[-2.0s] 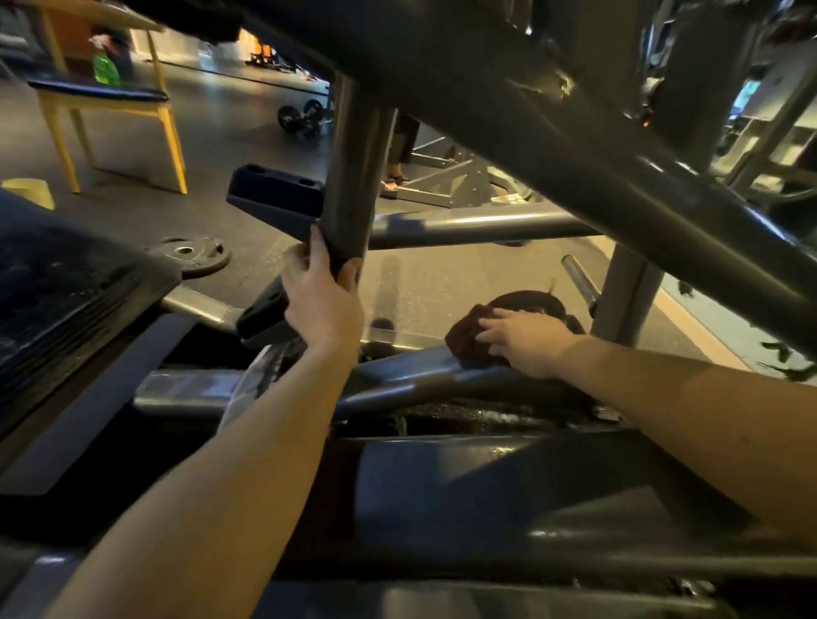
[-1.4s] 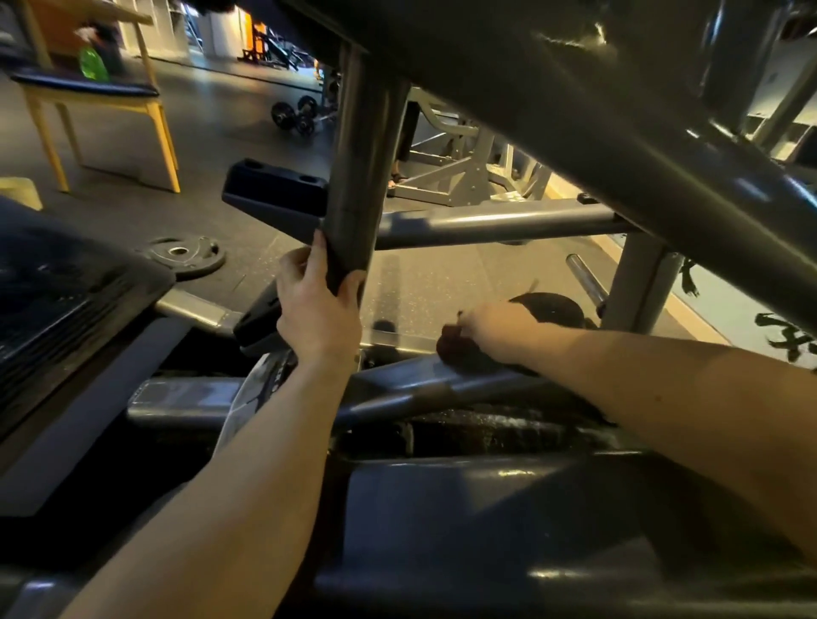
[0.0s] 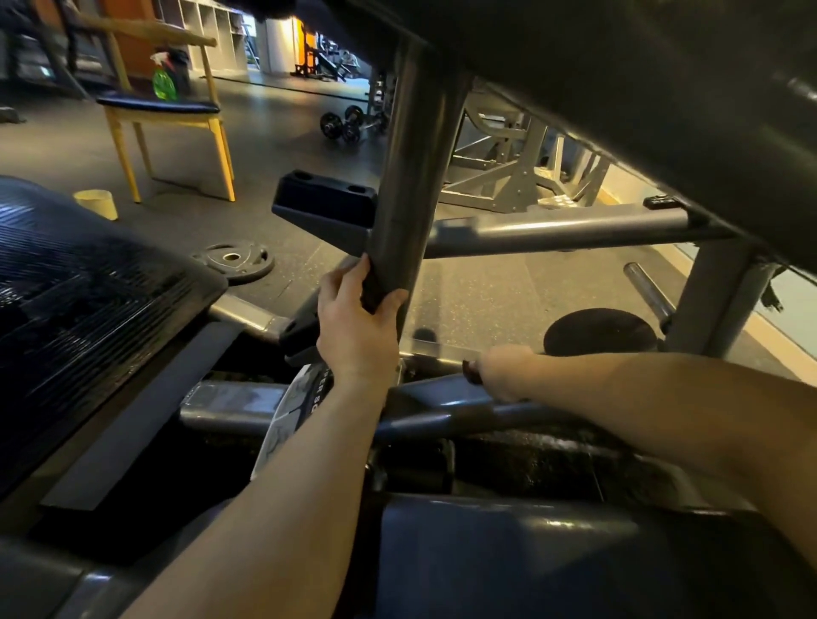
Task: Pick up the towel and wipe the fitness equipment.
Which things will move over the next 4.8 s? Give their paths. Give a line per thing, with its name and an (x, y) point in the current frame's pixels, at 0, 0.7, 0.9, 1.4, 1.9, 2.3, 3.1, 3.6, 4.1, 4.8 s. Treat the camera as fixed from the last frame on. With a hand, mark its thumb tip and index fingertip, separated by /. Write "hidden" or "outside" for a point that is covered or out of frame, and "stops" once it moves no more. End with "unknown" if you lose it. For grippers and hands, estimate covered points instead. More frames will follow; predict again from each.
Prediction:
dark red towel: (472, 371) (514, 381) (521, 382) (581, 397) (446, 437) outside outside outside outside outside
left hand: (402, 290)/(372, 259) (402, 290)/(371, 259) (401, 291)/(374, 263) (402, 295)/(378, 261) (404, 378)/(432, 371) outside outside outside outside outside
right hand: (491, 386)/(486, 379) (524, 437)/(497, 407) (526, 425)/(522, 417) (585, 398)/(584, 377) (478, 381)/(471, 325) outside outside outside outside outside

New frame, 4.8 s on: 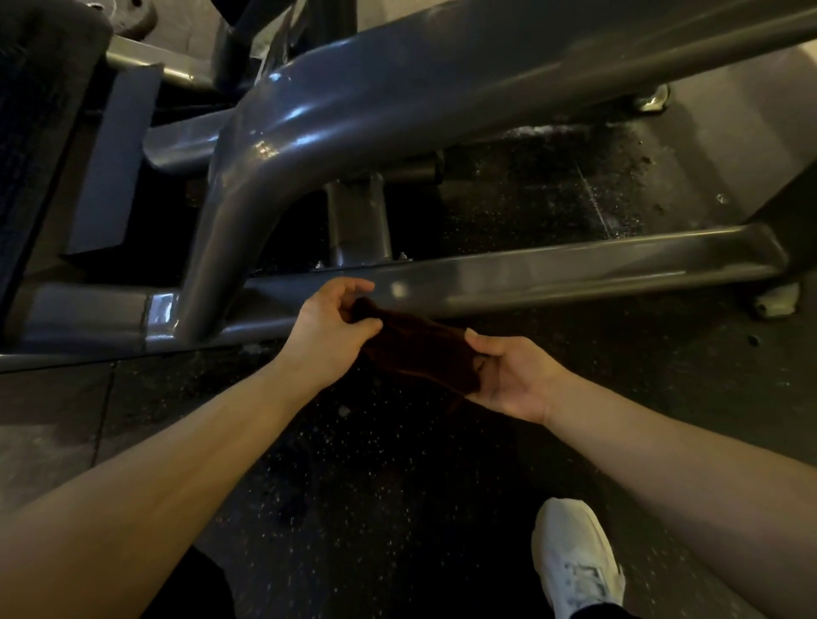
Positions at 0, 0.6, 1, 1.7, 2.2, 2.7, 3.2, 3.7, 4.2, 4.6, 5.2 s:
dark red towel: (419, 348) (427, 375) (430, 358) (427, 367) (499, 308) (521, 269) (528, 267) (621, 268) (644, 273) (670, 270) (727, 258)
left hand: (378, 321)/(373, 283) (383, 334)/(396, 297) (383, 349)/(396, 322) (382, 344)/(374, 339) (433, 288)/(424, 269) (466, 296)/(444, 267) (493, 294)/(473, 257) (507, 292)/(492, 259) stops
right hand: (465, 344)/(446, 339) (468, 399)/(441, 376) (463, 374)/(460, 341) (440, 355)/(437, 354) (505, 287)/(490, 274) (513, 289)/(503, 258) (519, 298)/(514, 261) (594, 269)/(619, 253) (628, 262)/(668, 261) (646, 260)/(680, 252) (708, 245)/(742, 243)

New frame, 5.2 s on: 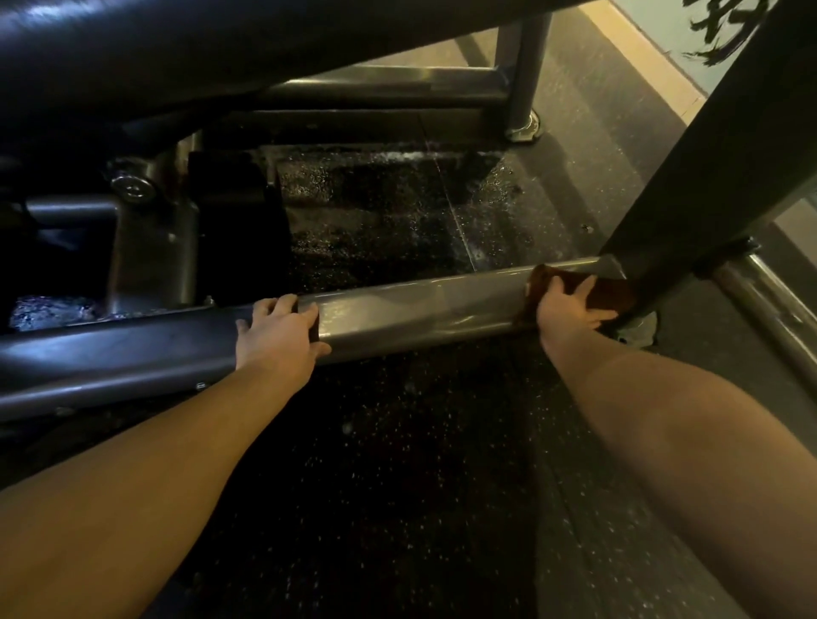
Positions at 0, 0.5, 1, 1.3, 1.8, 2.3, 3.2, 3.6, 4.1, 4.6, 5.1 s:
dark red towel: (574, 294) (434, 294) (559, 267) (551, 278) (337, 318) (383, 309) (332, 322) (238, 325) (150, 353) (168, 417) (58, 471)
left hand: (325, 343)/(314, 300) (372, 342)/(355, 308) (370, 337)/(353, 303) (372, 335)/(355, 303) (245, 355)/(225, 316) (159, 368)/(121, 338) (80, 392)/(32, 365) (60, 395)/(7, 369) (56, 396)/(6, 364) (88, 433)/(93, 438) (42, 456)/(7, 438)
right hand: (554, 280)/(589, 278) (415, 301)/(415, 275) (551, 249)/(563, 256) (521, 280)/(544, 261) (307, 363)/(305, 310) (346, 315)/(357, 282) (329, 356)/(316, 320) (222, 361)/(212, 327) (171, 397)/(137, 376) (160, 409)/(167, 379) (64, 435)/(13, 437)

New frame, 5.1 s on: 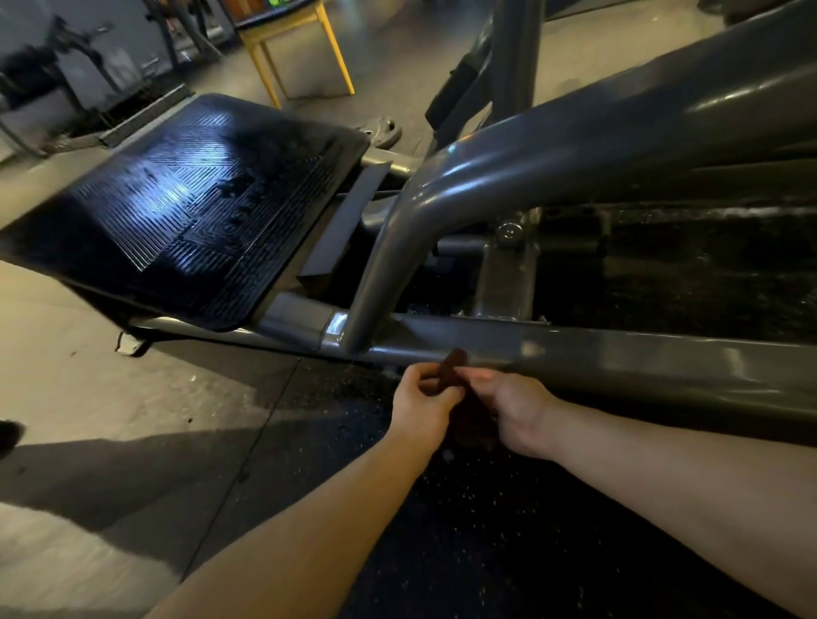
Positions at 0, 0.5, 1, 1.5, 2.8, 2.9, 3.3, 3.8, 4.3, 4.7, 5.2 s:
dark red towel: (465, 402) (442, 325) (422, 320) (426, 331) (434, 327) (415, 318) (510, 341) (550, 337) (525, 396) (422, 420) (364, 408)
left hand: (461, 388)/(447, 371) (458, 345)/(449, 336) (436, 325)/(426, 319) (429, 339)/(417, 324) (438, 334)/(428, 316) (420, 326)/(410, 317) (523, 366)/(518, 337) (562, 349)/(556, 322) (518, 366)/(505, 366) (402, 389)/(421, 391) (352, 378)/(353, 368)
right hand: (471, 381)/(449, 371) (530, 365)/(529, 335) (521, 364)/(523, 333) (527, 368)/(526, 337) (531, 367)/(525, 331) (531, 366)/(525, 330) (553, 367)/(554, 306) (603, 382)/(599, 322) (537, 390)/(536, 373) (423, 372)/(410, 370) (373, 393)/(361, 371)

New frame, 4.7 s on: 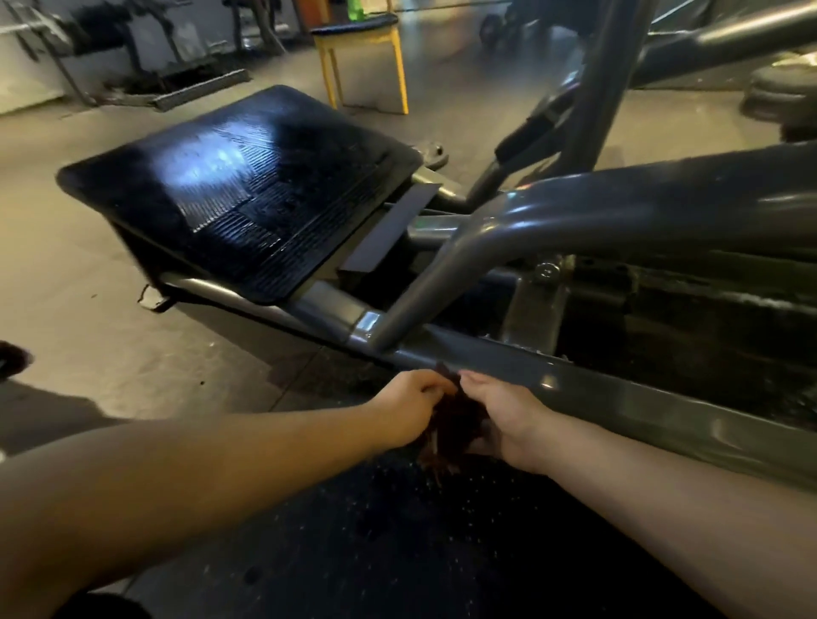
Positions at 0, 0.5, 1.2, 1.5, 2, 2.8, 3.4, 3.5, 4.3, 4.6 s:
dark red towel: (452, 424) (396, 402) (316, 304) (306, 265) (360, 308) (366, 309) (372, 305) (376, 302) (367, 318) (368, 318)
left hand: (438, 391)/(455, 397) (393, 371)/(392, 363) (309, 305)/(309, 299) (305, 279)/(300, 273) (346, 327)/(361, 296) (355, 321)/(362, 291) (359, 332)/(374, 295) (366, 319)/(373, 286) (345, 348)/(362, 310) (348, 349)/(361, 307)
right hand: (462, 380)/(449, 375) (407, 390)/(398, 367) (344, 303)/(341, 295) (379, 298)/(388, 288) (382, 301)/(392, 290) stops

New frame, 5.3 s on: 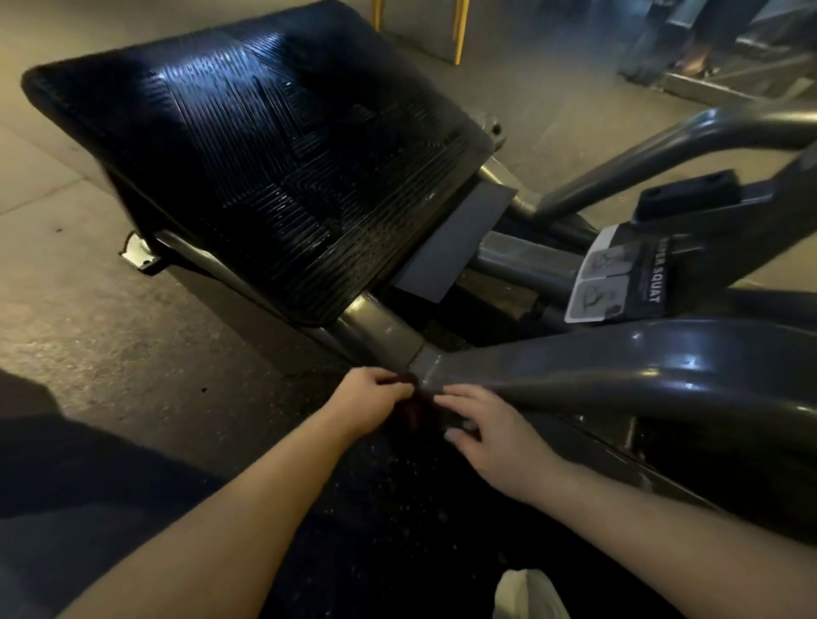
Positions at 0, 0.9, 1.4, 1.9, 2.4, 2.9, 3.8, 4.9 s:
dark red towel: (414, 408) (545, 467) (560, 464) (511, 433) (616, 525) (602, 576) outside outside
left hand: (409, 385)/(412, 382) (484, 397)/(458, 373) (495, 401)/(454, 373) (491, 400)/(454, 374) (493, 400)/(448, 382) (585, 542)/(579, 534) (602, 600)/(594, 584) (570, 607)/(583, 570)
right hand: (449, 433)/(432, 397) (531, 445)/(556, 431) (560, 487)/(559, 457) (518, 452)/(507, 429) (617, 519)/(612, 494) (619, 551)/(603, 551) outside/(615, 598) outside

